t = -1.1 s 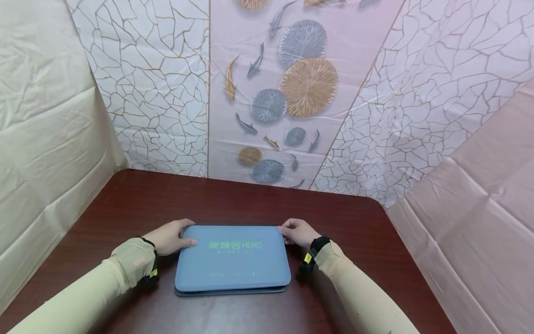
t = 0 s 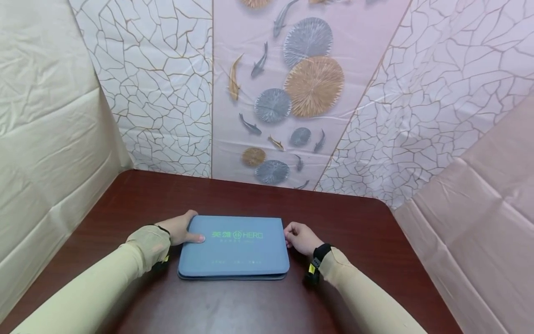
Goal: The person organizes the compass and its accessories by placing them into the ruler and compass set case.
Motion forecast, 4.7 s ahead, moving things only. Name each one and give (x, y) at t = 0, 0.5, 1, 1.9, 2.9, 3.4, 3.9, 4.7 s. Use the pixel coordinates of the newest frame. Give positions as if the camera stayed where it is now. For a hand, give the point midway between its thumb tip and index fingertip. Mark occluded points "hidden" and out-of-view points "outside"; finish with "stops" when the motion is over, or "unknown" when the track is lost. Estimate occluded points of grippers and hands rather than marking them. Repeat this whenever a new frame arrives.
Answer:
right hand: (290, 233) (292, 250) (293, 254) (299, 248) (300, 252) (299, 269) (282, 276) (244, 277)

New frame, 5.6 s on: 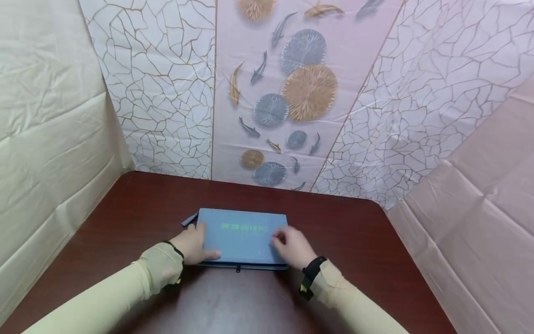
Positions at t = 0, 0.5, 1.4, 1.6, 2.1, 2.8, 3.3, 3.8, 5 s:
left hand: (217, 236) (236, 245) (237, 244) (234, 244) (235, 246) (223, 247) (217, 248) (210, 245) (198, 246)
right hand: (275, 239) (288, 231) stops

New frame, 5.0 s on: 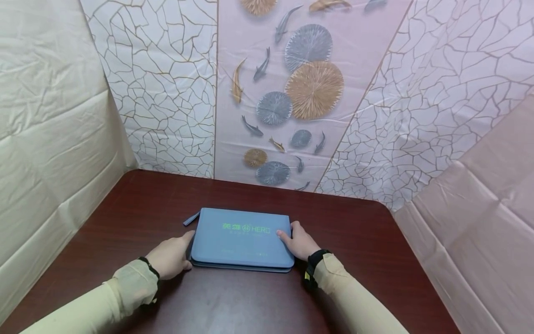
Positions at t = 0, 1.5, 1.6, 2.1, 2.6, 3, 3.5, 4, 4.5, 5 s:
blue zippered compass set case: (244, 239) (241, 252) (241, 252) (240, 253) (240, 252) (241, 253) (241, 252) (240, 252) (240, 253) hidden
left hand: (199, 246) (193, 252) (193, 252) (187, 249) (191, 258) (195, 255) (192, 256) (192, 250) (194, 233) unknown

